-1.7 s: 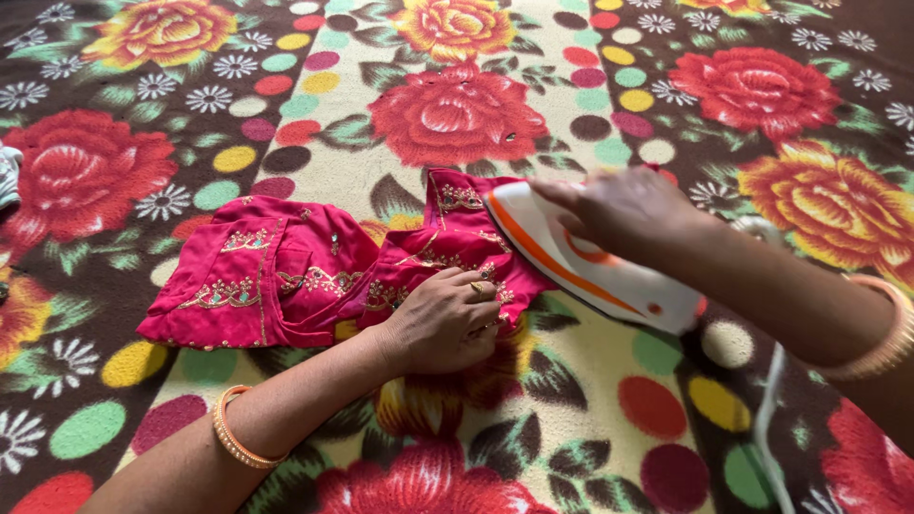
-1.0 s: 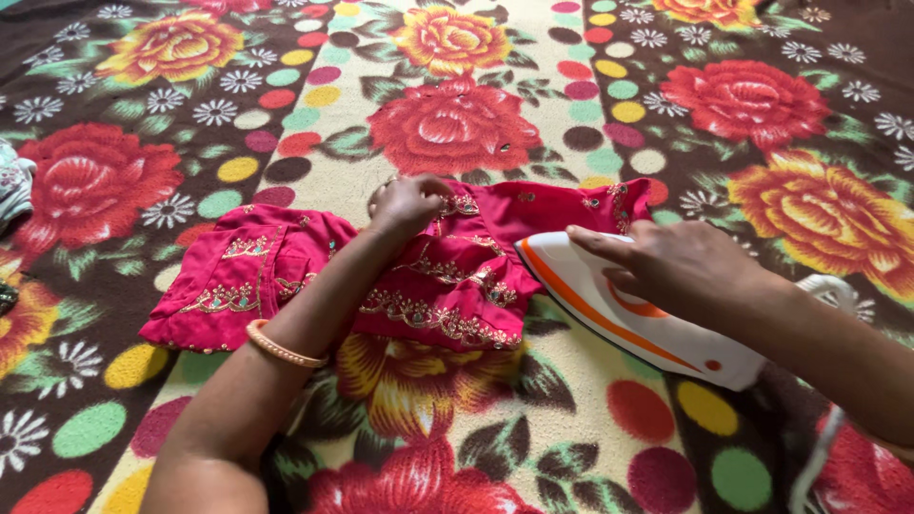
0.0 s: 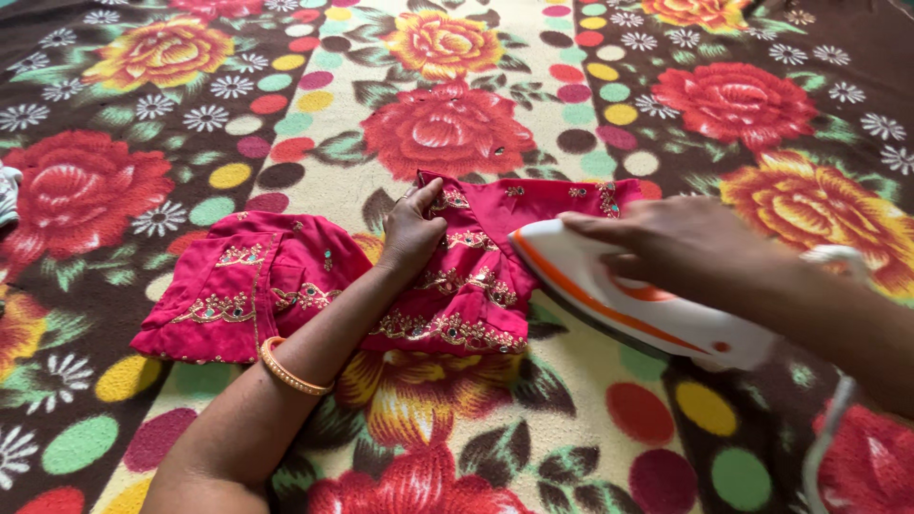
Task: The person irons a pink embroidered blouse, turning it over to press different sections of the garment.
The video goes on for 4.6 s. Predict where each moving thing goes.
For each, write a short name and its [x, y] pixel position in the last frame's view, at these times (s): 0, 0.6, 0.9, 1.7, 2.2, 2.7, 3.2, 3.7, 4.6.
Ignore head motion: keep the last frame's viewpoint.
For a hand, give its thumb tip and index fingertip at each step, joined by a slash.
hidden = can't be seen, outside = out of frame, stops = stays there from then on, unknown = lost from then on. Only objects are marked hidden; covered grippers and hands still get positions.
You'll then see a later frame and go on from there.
white and orange electric iron: [640, 293] [581, 266] [680, 334] [588, 242] [595, 243] [626, 241] [729, 304] [687, 208] [818, 267]
left hand: [434, 222]/[435, 177] [435, 223]/[432, 178] [435, 225]/[432, 179] [433, 221]/[429, 177] [428, 221]/[424, 177] [428, 221]/[424, 177] [427, 220]/[425, 177] [430, 222]/[426, 177] [527, 223]/[558, 184]
right hand: [624, 258]/[569, 226] [556, 228]/[521, 194] [663, 299]/[612, 256] [563, 213]/[535, 179] [571, 211]/[545, 180] [599, 202]/[581, 169] [696, 265]/[676, 215] [657, 171]/[649, 131] [551, 189]/[525, 167]

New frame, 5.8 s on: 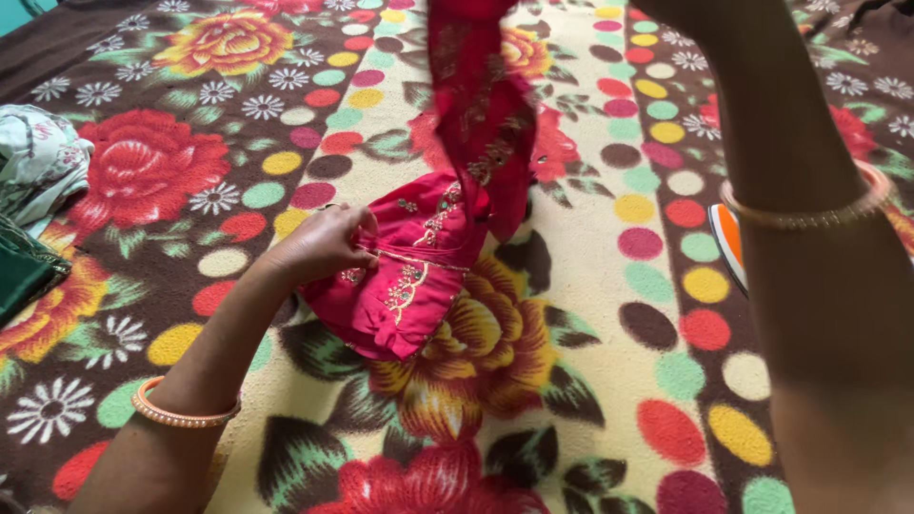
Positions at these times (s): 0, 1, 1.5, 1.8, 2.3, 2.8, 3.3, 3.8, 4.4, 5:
pink embroidered blouse: [446, 207] [560, 134] [519, 126] [486, 81] [519, 221] [518, 216] [437, 169] [453, 179] [475, 184] [470, 179]
white and orange electric iron: [731, 243] [731, 243] [731, 243] [731, 243] [731, 243] [731, 243] [731, 243] [731, 243] [867, 292] [875, 292]
left hand: [378, 266]/[367, 236] outside outside outside [478, 298]/[493, 291] [425, 169]/[428, 164] [339, 120]/[315, 58] [416, 228]/[397, 168] [435, 196]/[434, 187] [358, 128]/[345, 74]
right hand: [630, 70]/[639, 33] [748, 70]/outside [586, 134]/[679, 42] [634, 15]/[635, 16] [722, 314]/[697, 290] [656, 244]/[662, 212] [636, 252]/[647, 245] [699, 235]/[695, 209] [859, 242]/[889, 211] [861, 258]/[867, 223]

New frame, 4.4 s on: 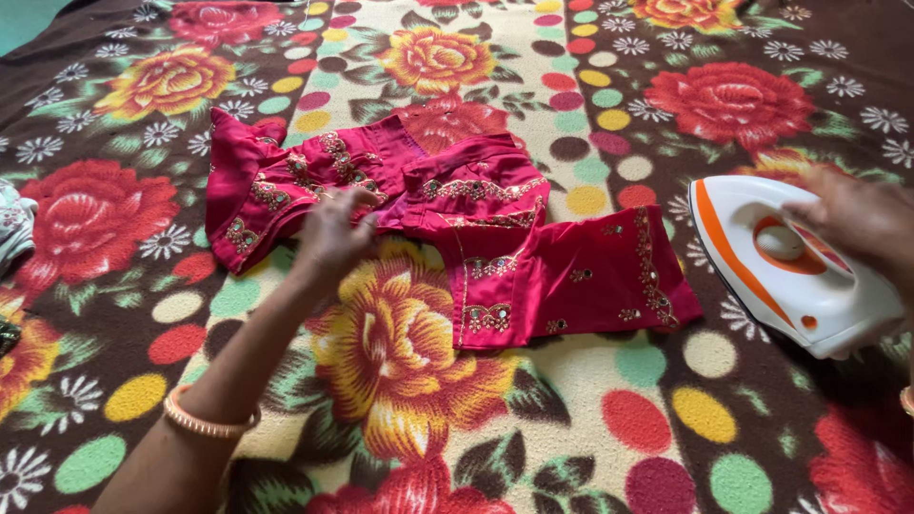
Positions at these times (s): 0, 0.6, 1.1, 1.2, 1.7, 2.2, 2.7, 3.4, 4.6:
pink embroidered blouse: [421, 203] [419, 197] [382, 201] [378, 200] [416, 179] [413, 193] [410, 198] stops
white and orange electric iron: [793, 260] [802, 257] [861, 256] [893, 253] stops
left hand: [376, 221]/[375, 212] [296, 162]/[275, 110] [192, 173]/[165, 162] [235, 153]/[223, 145] [399, 155]/[395, 133] [450, 189]/[438, 169] [445, 211]/[444, 174] [548, 257]/[560, 214] [553, 284]/[569, 236]
right hand: [782, 213]/[804, 180] [789, 226]/[790, 192] [832, 199]/[831, 173] [742, 190]/[735, 183] [672, 203]/[709, 153] [693, 199]/[709, 169] [709, 241]/[693, 209] [683, 238]/[696, 212] [580, 250]/[594, 188]

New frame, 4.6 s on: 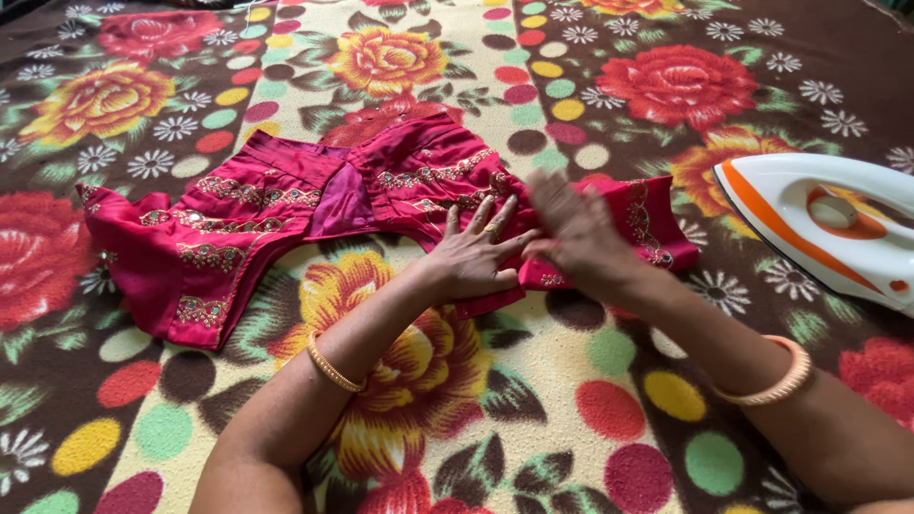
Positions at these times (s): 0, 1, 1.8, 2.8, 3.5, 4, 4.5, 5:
white and orange electric iron: [834, 224] [834, 224] [834, 224] [834, 224] [834, 224] [834, 224] [827, 232] [824, 252]
left hand: [522, 277]/[536, 228] [518, 256]/[516, 252] [564, 285]/[549, 208] [565, 288]/[550, 206] [564, 291]/[551, 208] [563, 291]/[548, 210] [564, 293]/[549, 210] [565, 293]/[562, 211]
right hand: [547, 241]/[556, 179] [593, 248]/[609, 194] [662, 218]/[663, 199] [694, 206]/[680, 188] [690, 228]/[674, 197] [611, 241]/[618, 189] [810, 208]/[831, 142] [832, 236]/[809, 177]

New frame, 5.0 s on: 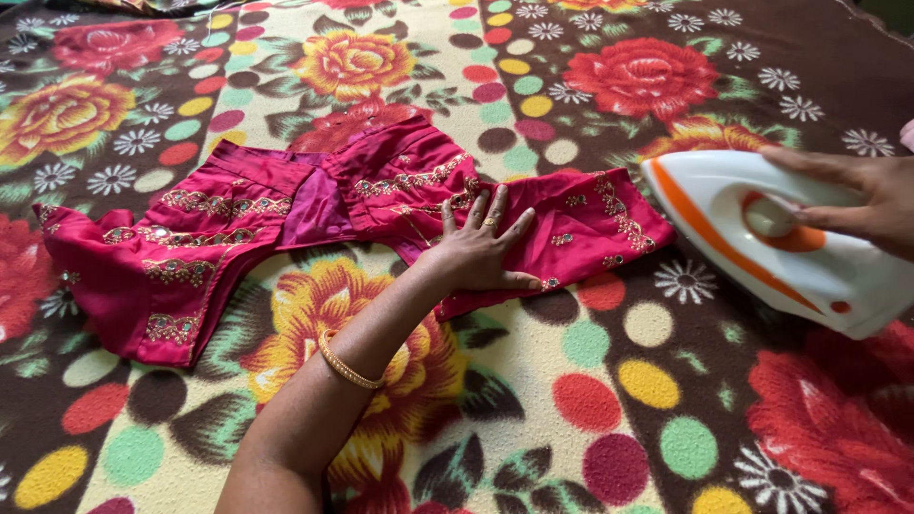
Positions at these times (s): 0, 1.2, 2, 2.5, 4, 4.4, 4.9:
pink embroidered blouse: [351, 208] [351, 208] [351, 208] [351, 208] [328, 206] stops
white and orange electric iron: [783, 236] [689, 205] [776, 304] [677, 196] [510, 246] [507, 269] [495, 266]
left hand: [538, 291]/[531, 209] [509, 226]/[498, 181] [513, 246]/[500, 202] [513, 245]/[498, 201] [431, 329]/[444, 310] [434, 331]/[442, 318] [435, 316]/[444, 301]
right hand: [790, 219]/[765, 163] [692, 192]/[668, 139] [777, 295]/[747, 233] [661, 177]/[649, 121] [512, 195]/[522, 178] [521, 226]/[531, 193] [487, 192]/[508, 193]

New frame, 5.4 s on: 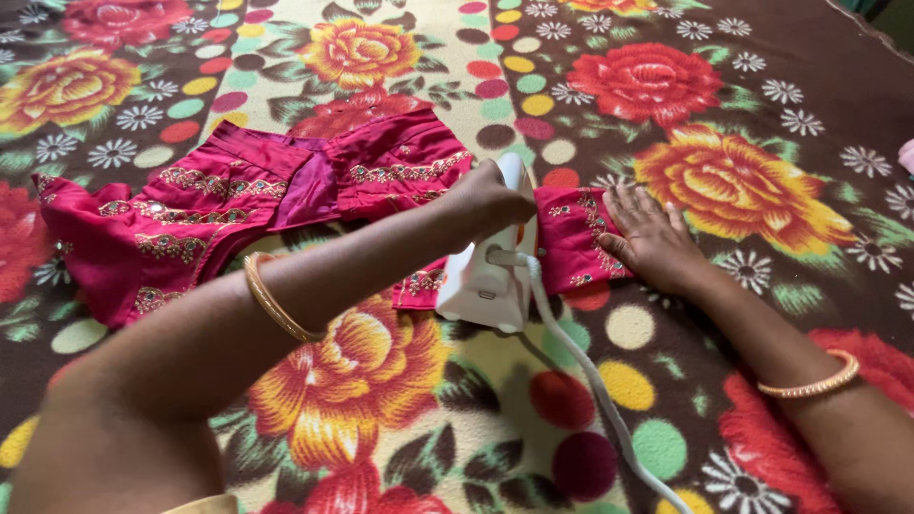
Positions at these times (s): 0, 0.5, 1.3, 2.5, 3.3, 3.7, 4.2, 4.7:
pink embroidered blouse: [343, 191] [347, 200] [340, 205] [338, 211] [341, 209] [343, 201] [342, 206] [340, 209]
white and orange electric iron: [493, 257] [428, 314] [456, 269] [430, 301] [446, 290] [501, 248] [477, 265] [436, 289]
left hand: [531, 210]/[512, 193] [451, 291]/[450, 251] [478, 250]/[485, 189] [452, 273]/[451, 212] [458, 275]/[477, 207] [524, 231]/[548, 176] [492, 246]/[516, 188] [459, 274]/[480, 210]
right hand: [600, 240]/[608, 194] [605, 238]/[608, 197] [605, 245]/[599, 214] [602, 230]/[604, 200] [607, 214]/[610, 183] [610, 222]/[610, 190] stops

